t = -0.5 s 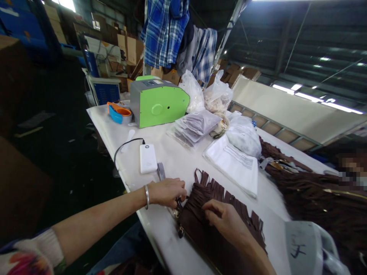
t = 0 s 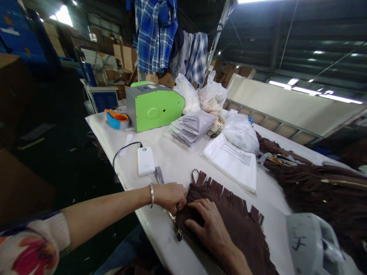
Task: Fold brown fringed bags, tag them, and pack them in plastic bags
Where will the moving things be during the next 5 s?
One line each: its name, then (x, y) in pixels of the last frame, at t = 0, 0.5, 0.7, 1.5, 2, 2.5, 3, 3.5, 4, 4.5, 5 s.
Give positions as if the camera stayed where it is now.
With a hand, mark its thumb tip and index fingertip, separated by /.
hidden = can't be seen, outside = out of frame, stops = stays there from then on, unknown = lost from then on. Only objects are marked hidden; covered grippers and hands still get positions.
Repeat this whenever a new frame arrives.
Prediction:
brown fringed bag: (224, 228) (225, 230) (226, 231) (225, 231) (226, 234) (226, 234) (221, 230) (216, 225) (220, 228) (223, 232) (223, 233)
brown paper hang tag: hidden (155, 195) (155, 195) (165, 201) (172, 206) (202, 215) (201, 200) (185, 184) (179, 183) stops
left hand: (175, 212)/(178, 211) (180, 200)/(183, 200) (184, 195)/(186, 196) (177, 201)/(181, 200) (189, 209)/(193, 212) (181, 218)/(190, 211) (172, 197)/(182, 197) (176, 209)/(179, 208) (178, 208)/(181, 208) (189, 216)/(189, 217) (185, 209)/(192, 205)
right hand: (188, 224)/(187, 210) (185, 227)/(188, 207) (186, 221)/(187, 203) (194, 220)/(191, 222) (199, 221)/(196, 224) (210, 223)/(206, 221) (204, 214)/(194, 203) (188, 183)/(183, 178) (192, 201)/(187, 203) (206, 214)/(199, 218) (214, 229)/(208, 230)

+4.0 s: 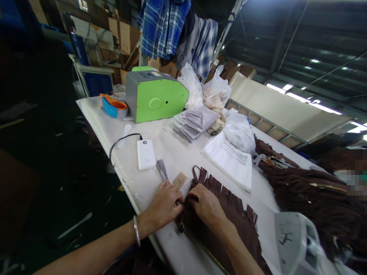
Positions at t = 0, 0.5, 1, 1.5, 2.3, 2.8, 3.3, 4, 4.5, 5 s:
brown fringed bag: (221, 226) (225, 230) (226, 232) (223, 229) (223, 225) (221, 215) stops
left hand: (179, 204)/(182, 205) (191, 213)/(192, 214) (189, 207)/(195, 203) (186, 209)/(187, 212) (201, 197)/(202, 179) (193, 206)/(206, 186) (194, 204)/(204, 184) (201, 227)/(212, 200) (204, 213)/(207, 201) (197, 186)/(200, 188)
right hand: (194, 198)/(188, 200) (209, 212)/(201, 215) (217, 227)/(211, 228) (201, 227)/(197, 231) (210, 215)/(206, 209) (207, 187)/(201, 180) (215, 196)/(211, 198) (217, 198)/(214, 194) (216, 195)/(210, 195) (220, 197)/(214, 194)

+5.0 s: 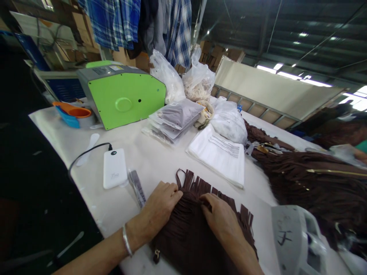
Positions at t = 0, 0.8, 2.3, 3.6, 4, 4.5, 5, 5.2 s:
brown fringed bag: (204, 233) (204, 233) (205, 233) (204, 242) (206, 245) (208, 247) (214, 256) (220, 254)
left hand: (176, 198)/(181, 199) (180, 194)/(184, 194) (195, 191)/(200, 194) (188, 245)/(189, 196) (188, 247)/(190, 197) (210, 259)/(206, 208) (194, 265)/(195, 215) (198, 265)/(204, 220)
right hand: (206, 205)/(199, 203) (191, 201)/(188, 204) (200, 206)/(201, 207) (197, 216)/(199, 222) (196, 225)/(191, 225) (216, 264)/(208, 250) outside outside

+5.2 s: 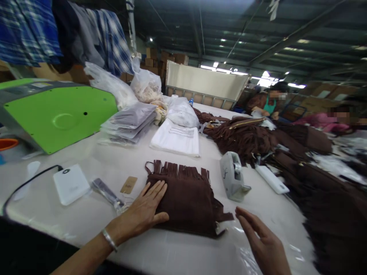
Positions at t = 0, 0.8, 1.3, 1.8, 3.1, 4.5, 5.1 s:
brown fringed bag: (182, 200) (178, 198) (177, 194) (176, 186) (175, 190) (170, 198) (170, 196)
left hand: (168, 215)/(168, 186) (229, 210)/(220, 194) (220, 204)/(218, 202) (219, 199)/(217, 199) (193, 165)/(196, 166) (176, 200)/(188, 186) (187, 175)/(190, 176)
right hand: (240, 220)/(237, 212) (234, 222)/(231, 225) (233, 215)/(225, 221) (215, 202)/(206, 203) (151, 233)/(154, 203) (200, 200)/(204, 183) (195, 192)/(199, 179)

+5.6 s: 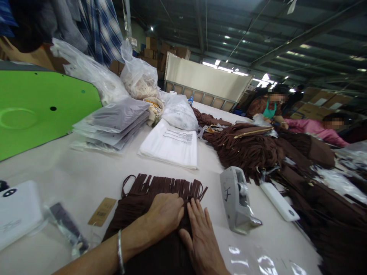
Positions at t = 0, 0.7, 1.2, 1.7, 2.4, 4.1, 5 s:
brown fringed bag: (156, 229) (158, 221) (160, 218) (162, 213) (162, 215) (149, 232) (147, 238)
left hand: (182, 207)/(179, 212) (133, 178)/(122, 184) (141, 181)/(138, 184) (148, 188)/(145, 178) (164, 188)/(163, 177) unknown
right hand: (183, 228)/(187, 204) (195, 196)/(202, 196) (186, 191)/(189, 192) (185, 187)/(189, 183) (172, 189)/(176, 180) (133, 234)/(139, 196) (139, 246)/(134, 219)

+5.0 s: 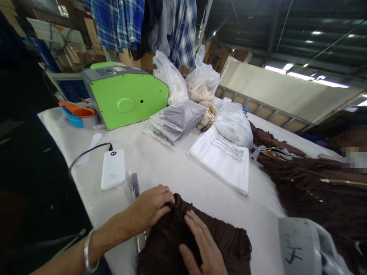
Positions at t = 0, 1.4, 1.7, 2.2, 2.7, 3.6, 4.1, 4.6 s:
brown fringed bag: (195, 244) (197, 264) (194, 258) (197, 259) (201, 264) (198, 253) stops
left hand: (167, 206)/(171, 208) (175, 202)/(182, 194) (186, 219)/(190, 197) (194, 257)/(204, 219) (202, 266)/(215, 226) outside/(242, 250) (230, 253)/(237, 229) outside/(251, 260)
right hand: (184, 245)/(186, 218) (170, 234)/(165, 239) (197, 256)/(190, 249) (221, 246)/(213, 233) outside (256, 253)/(248, 249) outside (254, 239)/(244, 220)

